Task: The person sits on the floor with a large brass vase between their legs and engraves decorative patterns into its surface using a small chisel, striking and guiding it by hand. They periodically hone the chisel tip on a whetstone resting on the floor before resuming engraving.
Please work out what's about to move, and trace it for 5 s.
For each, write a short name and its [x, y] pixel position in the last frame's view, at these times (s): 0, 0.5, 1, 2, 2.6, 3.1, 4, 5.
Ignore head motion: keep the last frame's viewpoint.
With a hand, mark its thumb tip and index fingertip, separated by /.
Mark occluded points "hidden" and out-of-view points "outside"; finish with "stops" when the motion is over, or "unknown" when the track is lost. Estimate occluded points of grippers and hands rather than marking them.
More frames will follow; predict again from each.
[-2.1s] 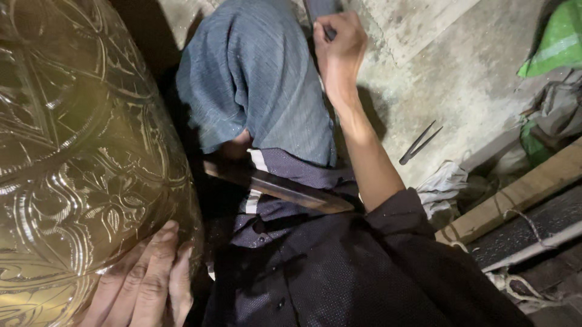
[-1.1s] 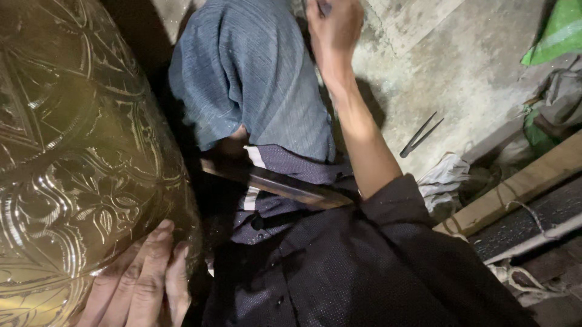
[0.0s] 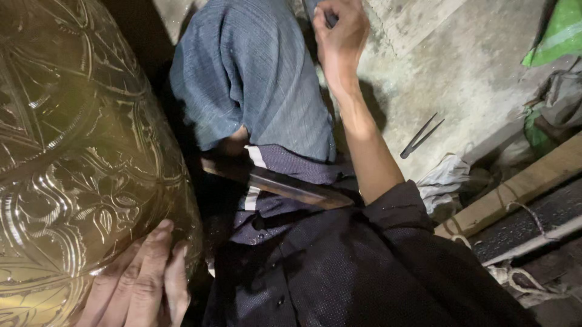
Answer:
small chisel with orange handle: [331, 18] [331, 18] [335, 35] [337, 47] [332, 23] [337, 43] [336, 45] [334, 31]
right hand: [319, 12]/[324, 11] [320, 13]/[324, 14] [324, 27]/[326, 26] [326, 38]/[327, 33] [322, 19]/[326, 18] [325, 36]/[327, 31] [326, 36]/[329, 33] [324, 28]/[328, 27]

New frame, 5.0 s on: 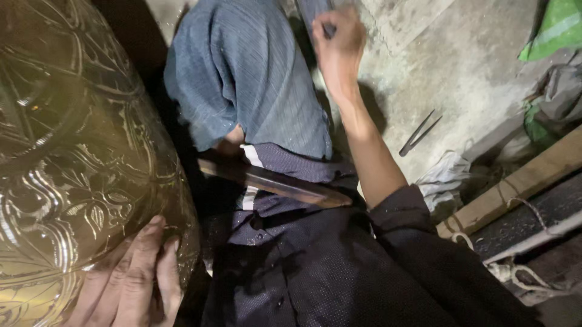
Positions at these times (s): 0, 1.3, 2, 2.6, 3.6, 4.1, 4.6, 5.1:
small chisel with orange handle: [328, 30] [334, 114] [309, 205] [310, 204] [312, 215] [311, 214] [311, 211] [313, 216]
left hand: [168, 249]/[154, 224] [183, 235]/[170, 226] [298, 211]/[298, 194] [301, 209]/[304, 200] [303, 219]/[311, 211] [302, 220]/[309, 212] [303, 219]/[309, 211] [303, 222]/[310, 217]
right hand: [318, 28]/[322, 27] [329, 99]/[325, 87] [318, 196]/[313, 189] [319, 198]/[315, 190] [324, 216]/[326, 208] [325, 212]/[321, 202] [323, 208]/[322, 196] [325, 204]/[309, 205]

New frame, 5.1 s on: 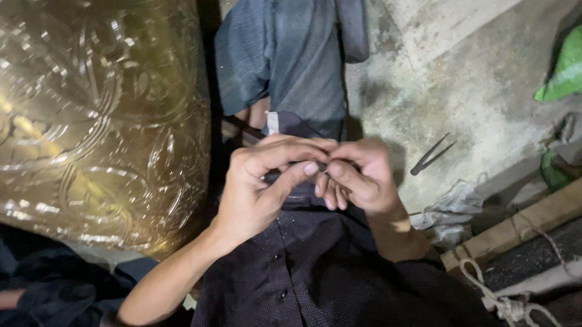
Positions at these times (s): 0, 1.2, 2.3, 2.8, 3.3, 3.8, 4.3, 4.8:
small chisel with orange handle: [324, 168] [375, 61] [373, 63] [371, 61] [370, 41] [369, 34] [369, 43] [370, 52]
left hand: [314, 164]/[321, 157] [260, 152]/[260, 123] [262, 156]/[261, 127] [264, 156]/[264, 129] [265, 158]/[265, 130] [262, 157]/[262, 129] stops
right hand: [336, 164]/[320, 166] [368, 53]/[370, 50] [364, 52]/[366, 49] [364, 47]/[365, 44] [363, 36]/[367, 35] stops

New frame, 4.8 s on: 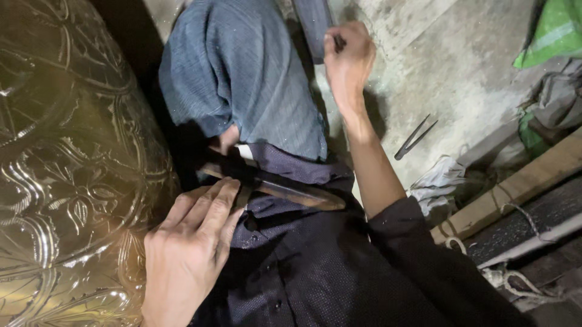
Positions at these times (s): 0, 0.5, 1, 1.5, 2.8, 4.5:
small chisel with orange handle: [339, 43] [336, 30] [333, 12] hidden hidden hidden
right hand: [327, 26]/[330, 26] [326, 16]/[329, 16] [322, 2]/[327, 8] outside outside unknown

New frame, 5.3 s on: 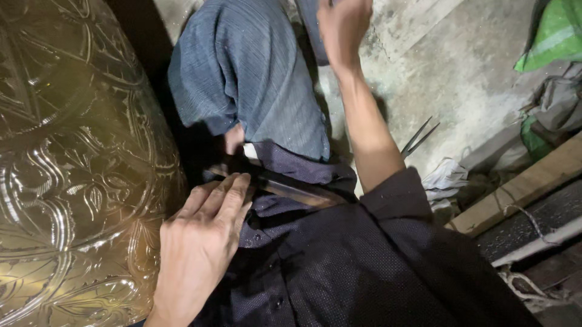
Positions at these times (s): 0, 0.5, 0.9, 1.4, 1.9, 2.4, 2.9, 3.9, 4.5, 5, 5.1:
small chisel with orange handle: hidden hidden hidden outside outside [292, 130] [260, 203] [255, 211] [250, 211] [247, 208] [245, 209]
left hand: [244, 201]/[239, 172] [244, 201]/[240, 171] [244, 202]/[240, 171] [243, 201]/[238, 171] [244, 199]/[238, 170] [252, 211]/[230, 179] [244, 214]/[244, 200] [240, 219]/[243, 208] [232, 226]/[237, 213] [231, 215]/[231, 206] [230, 216]/[230, 208]
right hand: outside/[330, 1] outside outside outside outside [301, 126]/[290, 112] [279, 200]/[266, 186] [268, 210]/[260, 193] [268, 205]/[254, 190] [260, 211]/[248, 190] [259, 213]/[246, 192]

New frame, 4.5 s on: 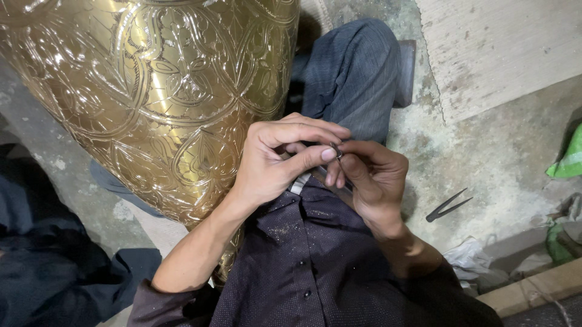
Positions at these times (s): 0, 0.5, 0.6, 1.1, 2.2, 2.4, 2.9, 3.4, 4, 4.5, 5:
small chisel with orange handle: [338, 154] [335, 153] [335, 152] [337, 165] [300, 163] [286, 167] [273, 152] [260, 78] [202, 33] [201, 27] [203, 22]
left hand: [330, 151]/[339, 141] [325, 149]/[331, 141] [325, 150]/[331, 140] [326, 151]/[330, 138] [280, 164]/[286, 156] [263, 168]/[272, 160] [266, 192]/[261, 175] [231, 152]/[216, 142] [234, 157]/[212, 169] stops
right hand: [348, 162]/[338, 148] [339, 165]/[337, 143] [340, 164]/[337, 143] [347, 155]/[328, 151] [313, 157]/[304, 148] [300, 159]/[298, 146] [261, 147]/[259, 136] [262, 73]/[266, 60] [183, 37]/outside [168, 44]/[157, 8] [170, 37]/[169, 28]

